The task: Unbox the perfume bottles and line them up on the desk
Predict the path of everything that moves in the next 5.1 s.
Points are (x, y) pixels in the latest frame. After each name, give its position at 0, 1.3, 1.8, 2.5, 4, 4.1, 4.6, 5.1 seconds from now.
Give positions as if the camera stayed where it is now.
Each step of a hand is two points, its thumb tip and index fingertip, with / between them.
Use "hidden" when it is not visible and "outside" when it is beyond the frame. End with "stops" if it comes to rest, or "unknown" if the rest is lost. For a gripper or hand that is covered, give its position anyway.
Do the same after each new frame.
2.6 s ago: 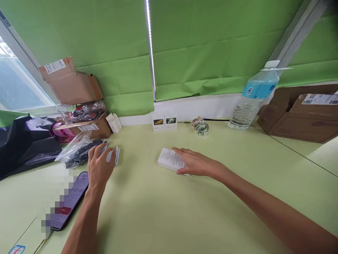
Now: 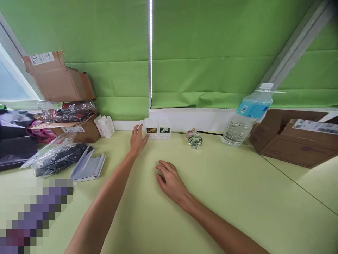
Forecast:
white perfume box: (152, 131) (157, 168) (159, 168) (163, 182) (158, 179) (159, 180) stops
left hand: (148, 135)/(142, 126) (157, 169)/(157, 162) (162, 177)/(160, 165) (168, 203)/(169, 184) (164, 189)/(165, 181) (165, 191)/(165, 183) (155, 181)/(158, 175) (155, 182)/(154, 172)
right hand: (160, 176)/(156, 169) (165, 171)/(163, 159) (165, 173)/(162, 164) (172, 188)/(169, 182) (167, 175)/(163, 174) (166, 171)/(163, 171) (166, 171)/(170, 171) (169, 170)/(170, 170)

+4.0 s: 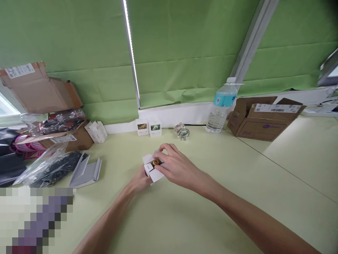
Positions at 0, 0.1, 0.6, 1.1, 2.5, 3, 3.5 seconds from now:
white perfume box: (154, 169) (154, 170) (156, 170) (156, 170) (157, 169) (160, 175) (170, 178)
left hand: (159, 176)/(160, 170) (160, 178)/(160, 172) (150, 171)/(152, 166) (151, 172)/(149, 164) (151, 174)/(145, 164) (157, 176)/(157, 167) (172, 196)/(166, 166)
right hand: (159, 163)/(156, 163) (159, 160)/(156, 161) (158, 160)/(162, 160) (161, 159)/(163, 159) (168, 155)/(167, 161) (161, 166)/(165, 174) (181, 180)/(181, 184)

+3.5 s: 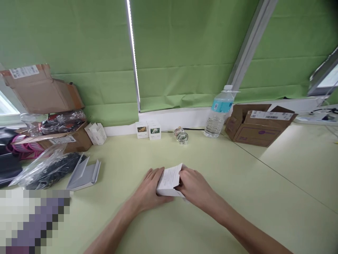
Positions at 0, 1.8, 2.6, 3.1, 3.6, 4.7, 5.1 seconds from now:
white perfume box: (169, 181) (160, 172) (151, 165) (147, 161) stops
round glass perfume bottle: hidden hidden (167, 162) (171, 168) (164, 175) (166, 168) (167, 166)
gold perfume cap: hidden hidden (180, 161) (181, 164) (166, 163) (178, 171) (177, 176)
left hand: (170, 200)/(165, 169) (163, 187)/(155, 164) (154, 176)/(146, 160) (161, 175)/(154, 157) (168, 179)/(165, 171) (165, 175)/(164, 170) (165, 171)/(166, 168)
right hand: (180, 183)/(179, 187) (167, 179)/(164, 179) (175, 164)/(174, 167) (179, 166)/(180, 170) (171, 167)/(173, 168) (178, 177)/(180, 180) (177, 180)/(176, 176)

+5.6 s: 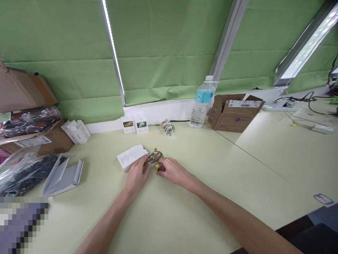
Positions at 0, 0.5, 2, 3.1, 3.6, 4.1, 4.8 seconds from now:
round glass perfume bottle: (155, 157) (154, 158) (155, 158) (172, 138) (172, 133) stops
gold perfume cap: (158, 167) (158, 167) (158, 167) (158, 167) (158, 167) (158, 167) (165, 144)
small gold spray nozzle: (155, 150) (156, 151) (162, 165) stops
right hand: (160, 173)/(161, 172) (157, 152)/(158, 147) (164, 168)/(167, 174) (175, 140)/(173, 137) (177, 135)/(174, 133) (180, 134)/(179, 130) (165, 148)/(166, 149)

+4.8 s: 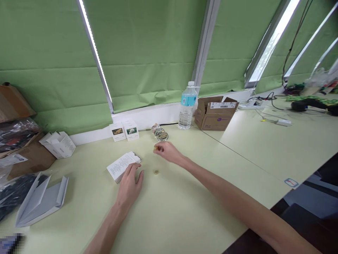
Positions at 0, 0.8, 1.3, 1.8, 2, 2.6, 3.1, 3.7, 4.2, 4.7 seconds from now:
gold perfume cap: (156, 149) (161, 143) stops
small gold spray nozzle: (156, 172) (156, 172) (156, 170) (164, 141) stops
right hand: (156, 152)/(157, 154) (164, 144)/(164, 148) (155, 174)/(156, 174) (167, 143)/(165, 144) (167, 143)/(165, 143) (169, 142)/(167, 144) (166, 142)/(167, 142) (164, 142)/(166, 143) (167, 142)/(168, 142) (168, 144)/(165, 145)

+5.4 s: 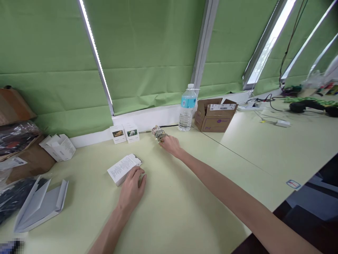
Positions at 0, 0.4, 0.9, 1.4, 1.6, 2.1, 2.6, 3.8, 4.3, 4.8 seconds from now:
white perfume box: (124, 169) (124, 169) (127, 166) (134, 167) (133, 166) (127, 166) (123, 184) stops
folded white cardboard insert: hidden hidden hidden hidden hidden (148, 147) (145, 159) (136, 172) (134, 165) (121, 162)
left hand: (144, 176)/(146, 175) (140, 176)/(142, 172) (126, 176)/(117, 161) (133, 180)/(127, 162) (131, 178)/(125, 161) (127, 177)/(120, 161) (149, 186)/(133, 159) (118, 170)/(122, 164) (122, 170)/(112, 160) (121, 169)/(116, 157)
right hand: (161, 143)/(164, 143) (162, 143)/(166, 144) (145, 162)/(143, 159) (147, 161)/(144, 162) (145, 161)/(145, 163) (158, 142)/(158, 145) (154, 147)/(154, 150) (153, 166)/(144, 163) (148, 165)/(143, 159) (152, 157)/(150, 170)

